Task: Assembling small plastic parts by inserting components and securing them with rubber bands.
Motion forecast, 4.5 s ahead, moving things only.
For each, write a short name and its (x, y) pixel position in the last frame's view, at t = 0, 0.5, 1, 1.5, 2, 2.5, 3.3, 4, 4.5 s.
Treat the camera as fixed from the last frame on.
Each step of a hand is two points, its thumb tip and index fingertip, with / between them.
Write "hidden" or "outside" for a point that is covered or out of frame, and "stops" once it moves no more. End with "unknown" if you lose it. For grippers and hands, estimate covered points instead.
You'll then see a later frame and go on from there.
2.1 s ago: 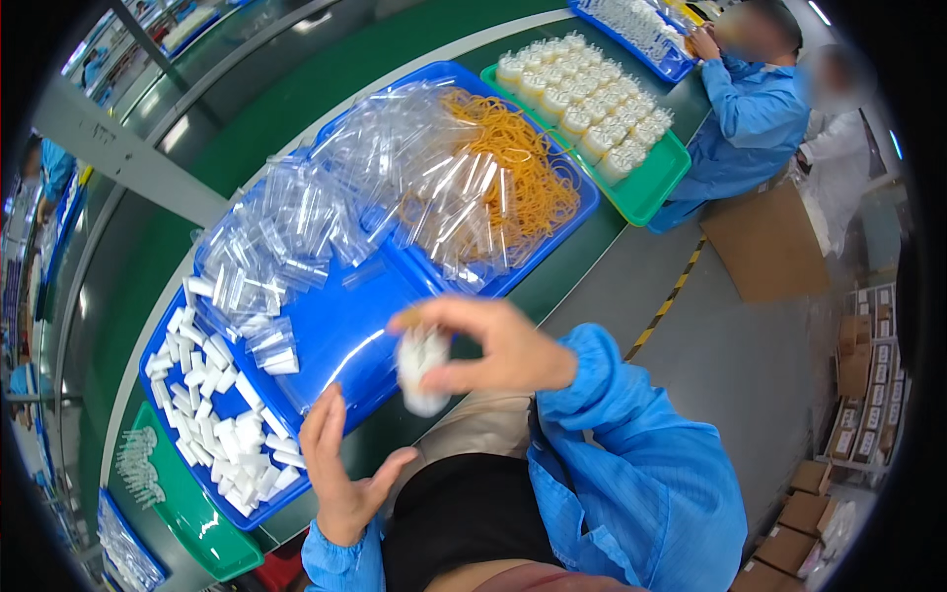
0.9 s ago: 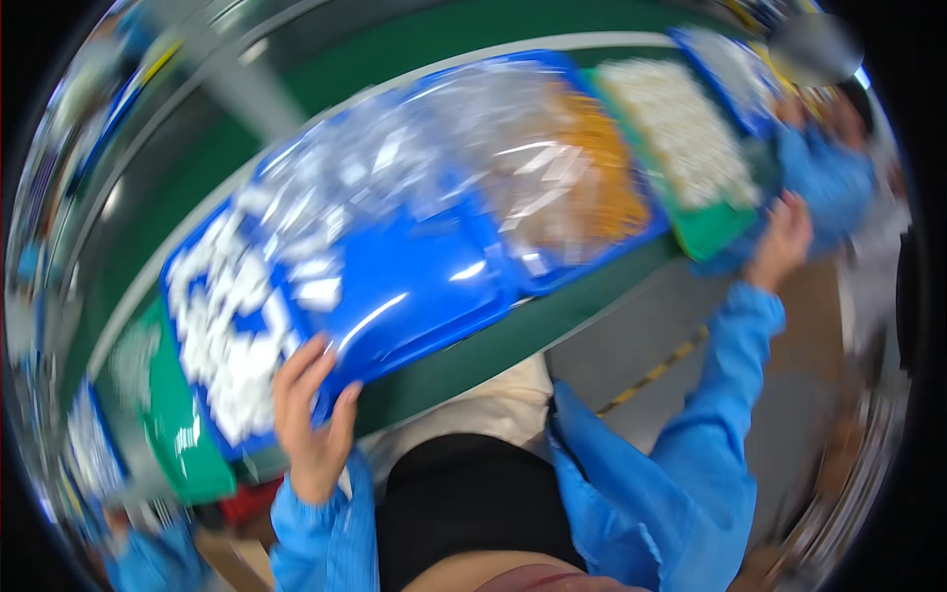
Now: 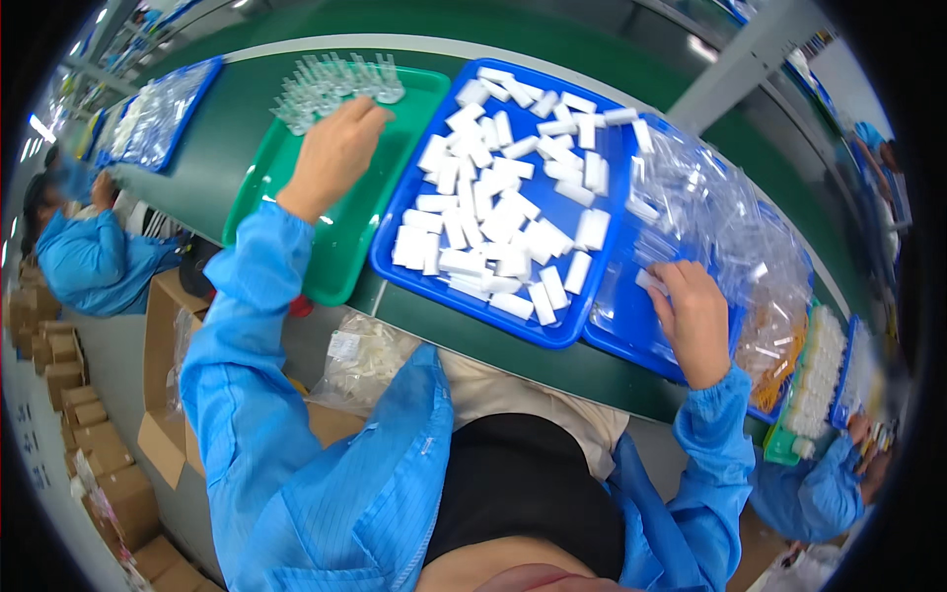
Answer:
clear plastic base with white prongs: hidden (383, 78) (494, 177) (630, 344) (620, 346) (590, 329) (518, 275) (590, 281) (617, 308)
white plastic sleeve: (647, 280) (647, 291) (647, 303) (690, 298) (662, 330) (620, 338) (534, 256) (603, 270) (632, 313)
white plastic sleeve: hidden hidden hidden hidden hidden hidden (562, 240) (641, 274) (696, 302)
left hand: (375, 128)/(381, 117) (380, 105)/(389, 95) (519, 288)/(537, 274) (600, 374)/(642, 371) (596, 372)/(629, 368) (570, 355)/(597, 350) (517, 290)/(521, 277) (571, 310)/(591, 299) (590, 344)/(624, 333)
right hand: (657, 289)/(658, 271) (649, 302)/(643, 279) (654, 319)/(648, 291) (704, 297)/(700, 274) (684, 321)/(681, 298) (644, 334)/(638, 312) (571, 253)/(567, 221) (621, 326)/(619, 286) (699, 303)/(701, 277)

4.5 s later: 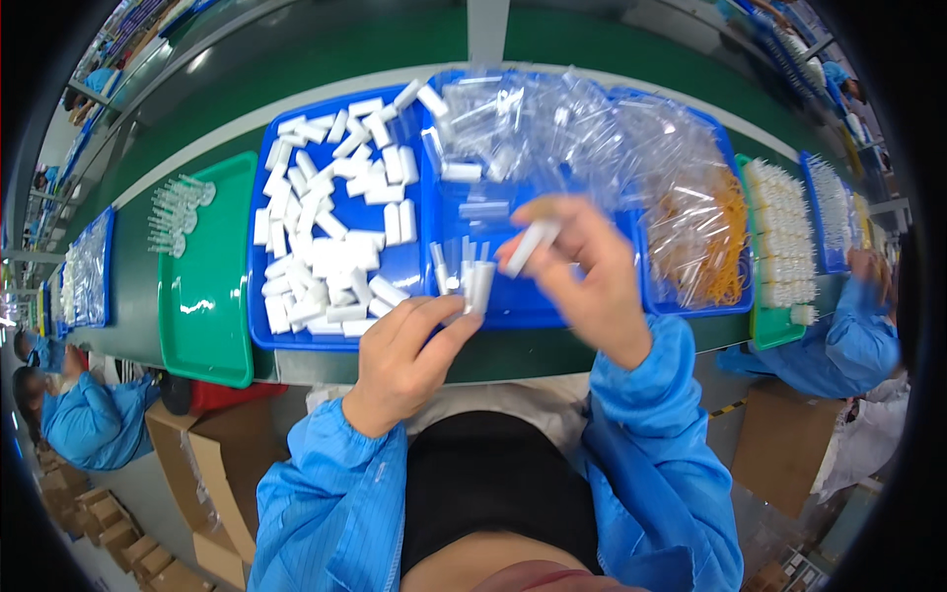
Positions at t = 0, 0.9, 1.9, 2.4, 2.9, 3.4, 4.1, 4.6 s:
clear plastic base with white prongs: (460, 290) (435, 323) (366, 299) (412, 310) (405, 316) (306, 254) (328, 269) (417, 316)
white plastic sleeve: (530, 247) (442, 330) (378, 280) hidden hidden hidden hidden hidden
white plastic sleeve: hidden hidden (399, 232) (419, 280) (402, 304) hidden hidden hidden
white plastic sleeve: hidden hidden hidden hidden hidden hidden (386, 236) (425, 217)
left hand: (452, 335)/(472, 312) (440, 350)/(424, 335) (379, 315)/(375, 306) (403, 345)/(422, 328) (400, 327)/(389, 316) (299, 270)/(283, 253) (328, 286)/(305, 275) (406, 348)/(423, 335)
right hand: (534, 246)/(523, 217) (447, 340)/(443, 312) (404, 240)/(384, 218) (437, 253)/(430, 243) (415, 312)/(409, 280) (409, 209)/(402, 202) (402, 233)/(389, 221) (434, 201)/(420, 180)

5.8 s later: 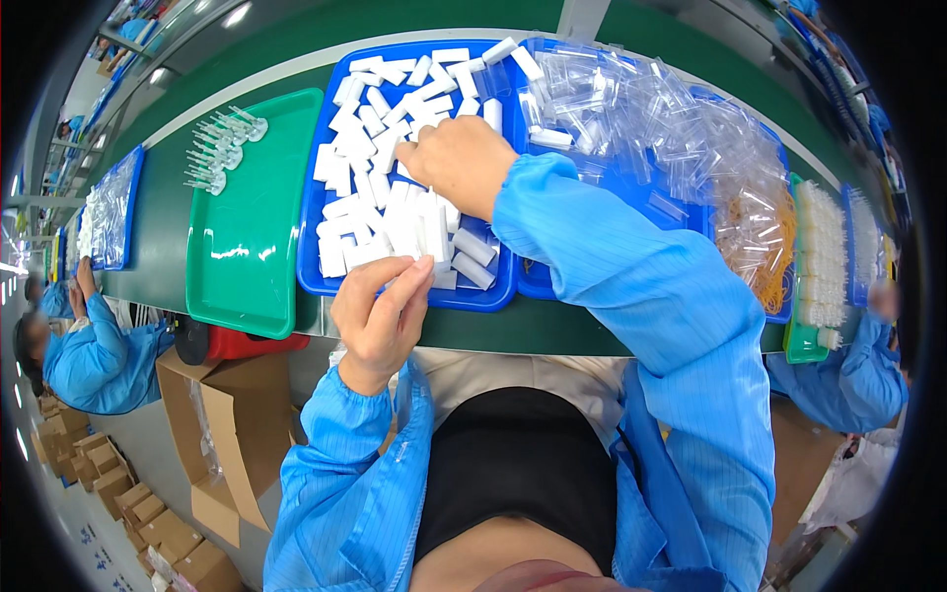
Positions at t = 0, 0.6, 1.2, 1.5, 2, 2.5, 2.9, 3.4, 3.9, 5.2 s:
clear plastic base with white prongs: (419, 249) (513, 283) (514, 282) (524, 283) (544, 291) (468, 239) (474, 240) (528, 270) (542, 276) (532, 279)
white plastic sleeve: hidden (536, 189) (527, 270) (543, 282) (555, 307) (486, 244) (489, 246) (539, 282) (547, 290) hidden
clear plastic sleeve: hidden hidden hidden hidden (585, 194) (597, 205) (607, 214) (620, 226) (610, 257) (581, 272)
left hand: (425, 272)/(425, 262) (492, 324)/(523, 306) (492, 311)/(513, 294) (507, 314)/(510, 294) (548, 323)/(561, 292) (488, 262)/(478, 231) (492, 264)/(482, 232) (538, 296)/(534, 263) (550, 305)/(548, 273) (544, 296)/(539, 271)
right hand: (437, 166)/(422, 153) (543, 177)/(535, 152) (538, 277)/(537, 244) (542, 298)/(544, 259) (570, 318)/(585, 292) (541, 231)/(546, 204) (563, 238)/(561, 215) (618, 222)/(629, 188) (593, 239)/(592, 223) (560, 272)/(583, 259)

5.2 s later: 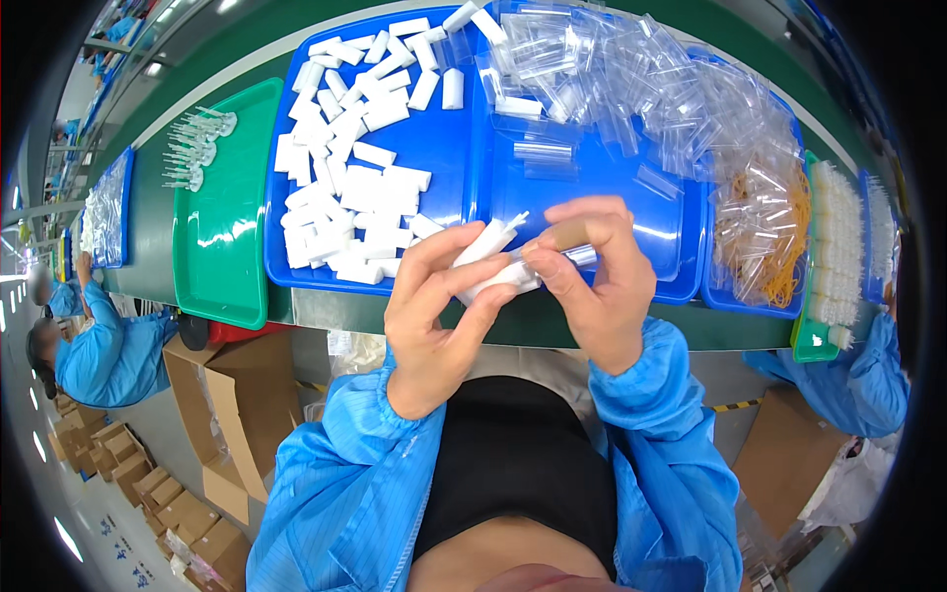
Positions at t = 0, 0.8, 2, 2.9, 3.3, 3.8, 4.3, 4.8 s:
clear plastic base with white prongs: (491, 268) (527, 282) (481, 259) (491, 263) (484, 265) (492, 265) (483, 264) (497, 259)
clear plastic sleeve: (542, 262) (545, 291) (501, 261) hidden hidden hidden hidden hidden
clear plastic sleeve: (550, 170) (550, 170) hidden (551, 238) (544, 256) (544, 249) (537, 255) (547, 248)
left hand: (507, 286)/(498, 259) (500, 306)/(494, 273) (474, 277)/(469, 243) (493, 283)/(487, 258) (500, 273)/(488, 250) (499, 273)/(488, 250) (492, 272)/(485, 247) (494, 287)/(482, 242)
right hand: (522, 261)/(548, 245) (563, 280)/(593, 238) (572, 209)/(553, 179) (540, 242)/(569, 193) (532, 261)/(569, 219) (536, 255)/(566, 216) (529, 254)/(561, 224) (570, 228)/(588, 199)

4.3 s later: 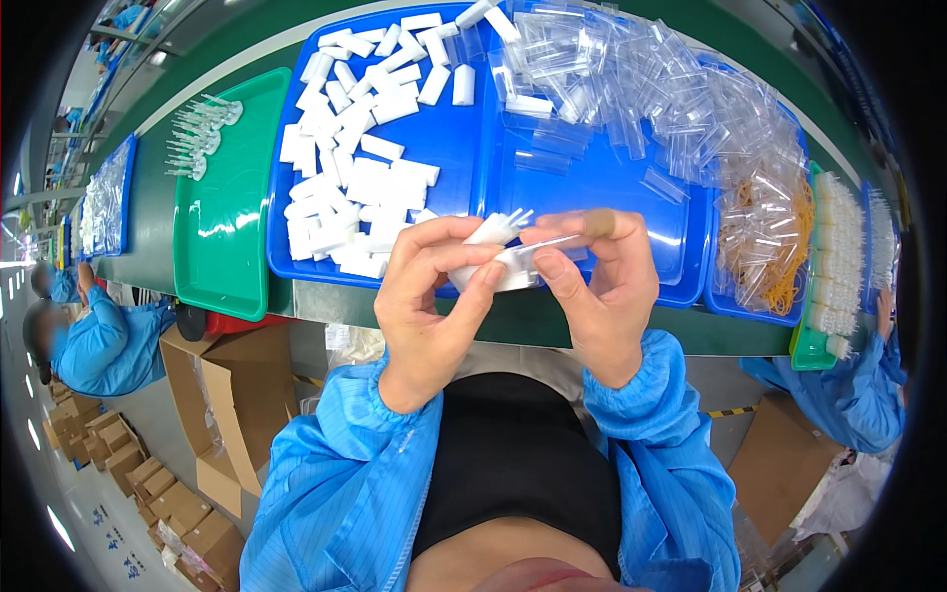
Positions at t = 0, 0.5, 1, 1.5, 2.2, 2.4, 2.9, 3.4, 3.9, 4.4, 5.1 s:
clear plastic base with white prongs: (488, 260) (503, 256) (513, 261) (473, 255) (488, 250) (484, 253) (491, 262) (490, 259) (503, 261) (509, 261) (508, 281)
clear plastic sleeve: (545, 253) (555, 246) (526, 269) (490, 264) hidden hidden hidden hidden hidden hidden hidden
clear plastic sleeve: (542, 161) (542, 161) (542, 161) (542, 161) (570, 200) (549, 224) (553, 248) (551, 250) (542, 258) (523, 273) (517, 291)
left hand: (497, 269)/(491, 244) (500, 283)/(489, 238) (507, 305)/(484, 260) (491, 289)/(478, 249) (497, 276)/(487, 245) (493, 273)/(484, 247) (492, 272)/(485, 244) (497, 274)/(488, 248) (481, 284)/(475, 234) (499, 300)/(481, 248) (513, 317)/(509, 270)
right hand: (535, 252)/(567, 223) (578, 227)/(596, 199) (541, 286)/(562, 227) (563, 191)/(555, 154) (576, 203)/(589, 150) (547, 230)/(573, 175) (540, 256)/(581, 215) (548, 250)/(577, 213) (567, 244)/(583, 213) (542, 277)/(556, 236) (543, 311)/(541, 262)

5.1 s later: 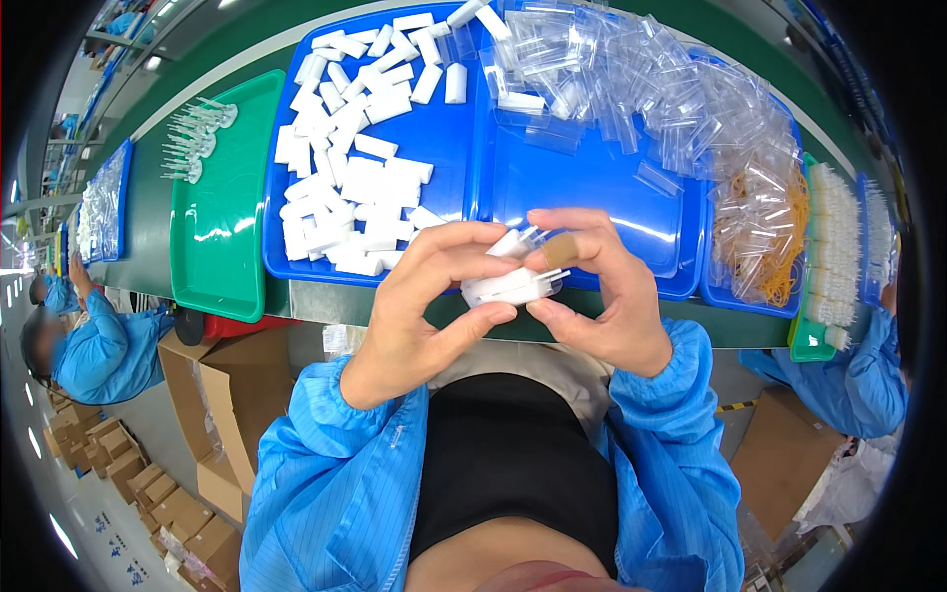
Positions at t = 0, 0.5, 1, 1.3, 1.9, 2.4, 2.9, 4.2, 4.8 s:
clear plastic base with white prongs: (503, 277) (483, 256) (485, 250) (501, 254) (487, 253) (487, 265) (500, 249) (516, 272) (475, 251)
clear plastic sleeve: (512, 286) (496, 266) hidden hidden hidden hidden hidden hidden hidden
clear plastic sleeve: hidden hidden (599, 212) (609, 200) (552, 237) (542, 263) (539, 248) (528, 282) (489, 263)
left hand: (508, 313)/(504, 265) (494, 292)/(480, 249) (491, 281)/(480, 248) (501, 281)/(495, 253) (492, 275)/(483, 250) (496, 268)/(490, 246) (504, 280)/(494, 235) (524, 312)/(521, 255) (484, 279)/(476, 250)
right hand: (538, 306)/(535, 256) (578, 194)/(564, 167) (599, 205)/(588, 160) (620, 186)/(624, 147) (555, 235)/(584, 199) (537, 262)/(573, 229) (557, 234)/(577, 205) (540, 302)/(546, 253) (587, 195)/(573, 167)

